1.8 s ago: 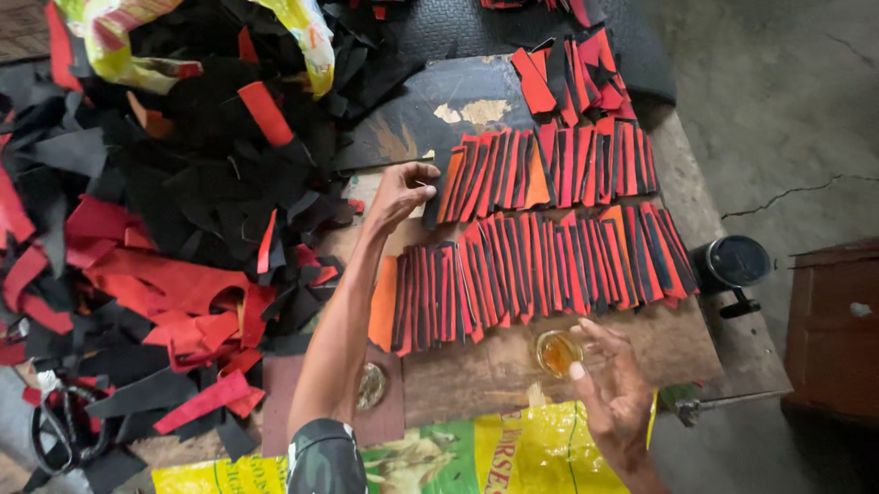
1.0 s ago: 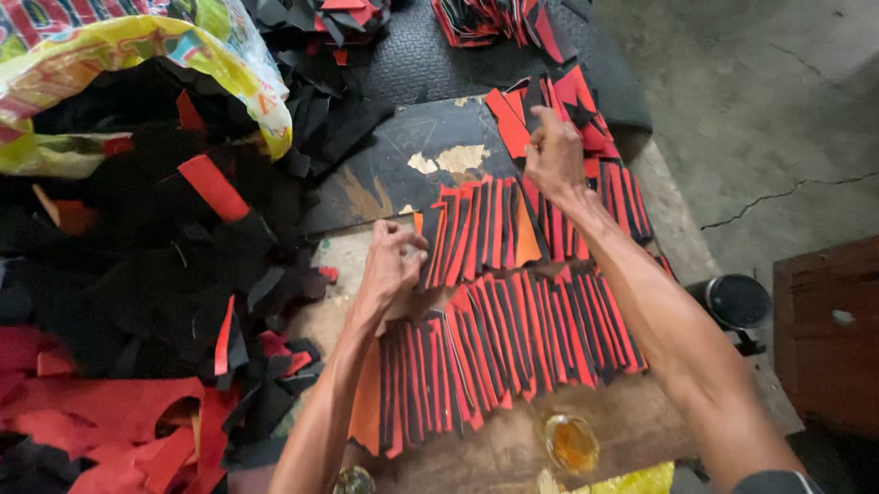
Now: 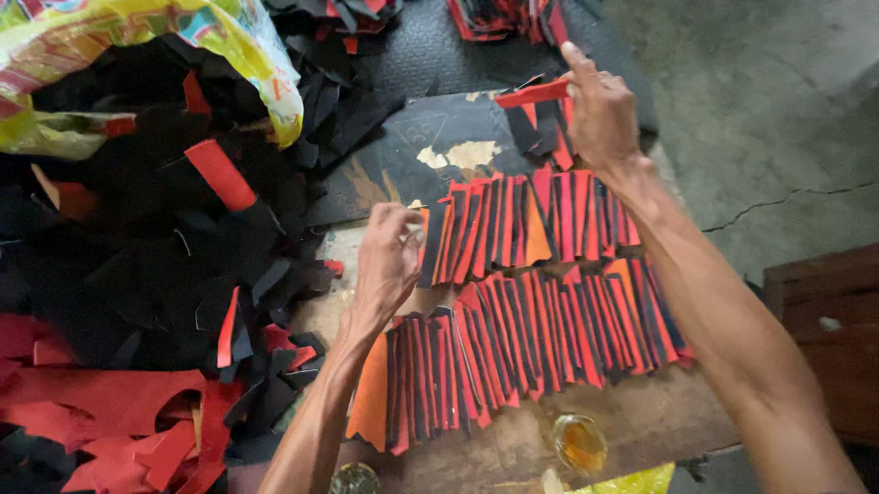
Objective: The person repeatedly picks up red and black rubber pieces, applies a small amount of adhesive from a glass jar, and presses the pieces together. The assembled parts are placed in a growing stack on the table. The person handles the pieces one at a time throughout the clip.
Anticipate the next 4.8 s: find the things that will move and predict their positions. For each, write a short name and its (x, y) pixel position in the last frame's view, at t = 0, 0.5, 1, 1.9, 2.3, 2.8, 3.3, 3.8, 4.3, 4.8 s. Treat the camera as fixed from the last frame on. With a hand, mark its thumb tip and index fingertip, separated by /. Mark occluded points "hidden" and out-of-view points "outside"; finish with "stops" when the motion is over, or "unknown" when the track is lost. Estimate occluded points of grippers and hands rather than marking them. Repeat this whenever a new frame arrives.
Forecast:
red rubber strip: (536, 93) (534, 431) outside outside outside outside outside outside (542, 480) (533, 459)
left hand: (421, 236)/(422, 222) (541, 460)/(565, 433) outside outside/(517, 490) outside outside outside outside outside/(530, 475) outside/(529, 468)
right hand: (580, 89)/(569, 51) (638, 399)/(657, 356) (625, 475)/(595, 447) outside outside outside outside outside outside outside

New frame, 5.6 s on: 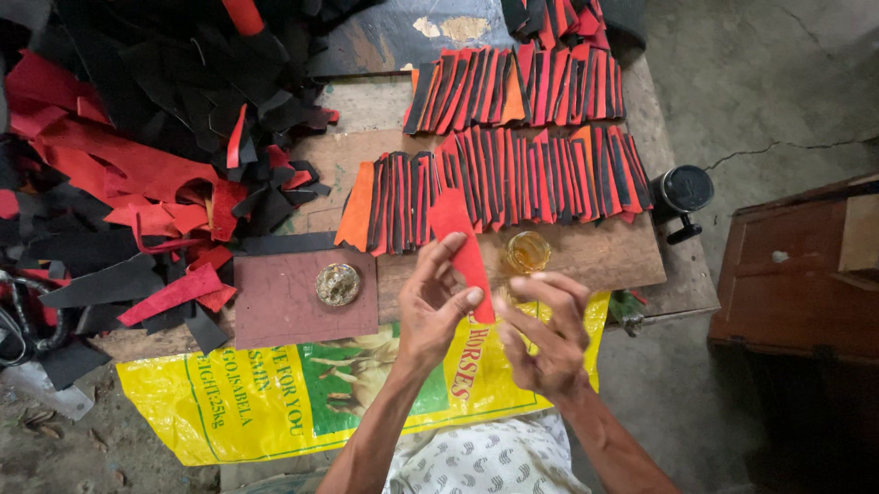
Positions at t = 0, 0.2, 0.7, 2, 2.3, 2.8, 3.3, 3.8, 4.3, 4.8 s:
red rubber strip: (464, 254) (460, 248) (460, 249) (446, 247) (462, 296) (462, 287) (394, 122) (417, 112) (417, 112) (412, 96)
left hand: (480, 293)/(459, 236) (479, 297)/(454, 230) (486, 295)/(455, 226) (456, 294)/(442, 234) (461, 314)/(459, 263) (459, 303)/(459, 248) (388, 143)/(388, 107) (408, 128)/(415, 102) (404, 128)/(410, 112) (375, 153)/(376, 125)
right hand: (508, 323)/(507, 306) (519, 324)/(512, 292) (499, 328)/(496, 293) (488, 341)/(484, 316) (505, 282)/(499, 237) (502, 298)/(484, 260) (553, 297)/(550, 269) (541, 273)/(539, 242) (580, 108)/(583, 78) (513, 31)/outside

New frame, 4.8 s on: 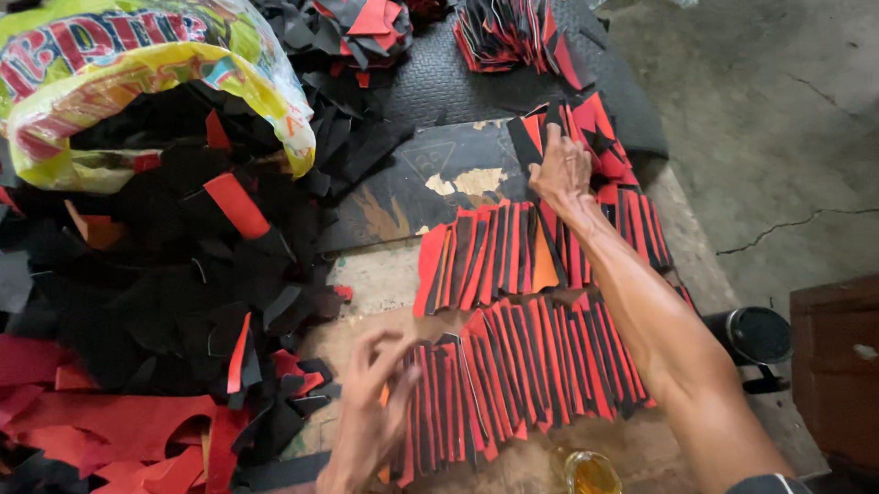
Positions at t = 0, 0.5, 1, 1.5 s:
black rubber strip: (523, 144) (527, 140) (550, 436) (521, 487)
left hand: (413, 370)/(410, 339) (414, 390)/(409, 367) (560, 470)/(537, 427) outside/(517, 473)
right hand: (533, 166)/(552, 132) (543, 148)/(566, 110) outside/(592, 425) outside/(644, 484)

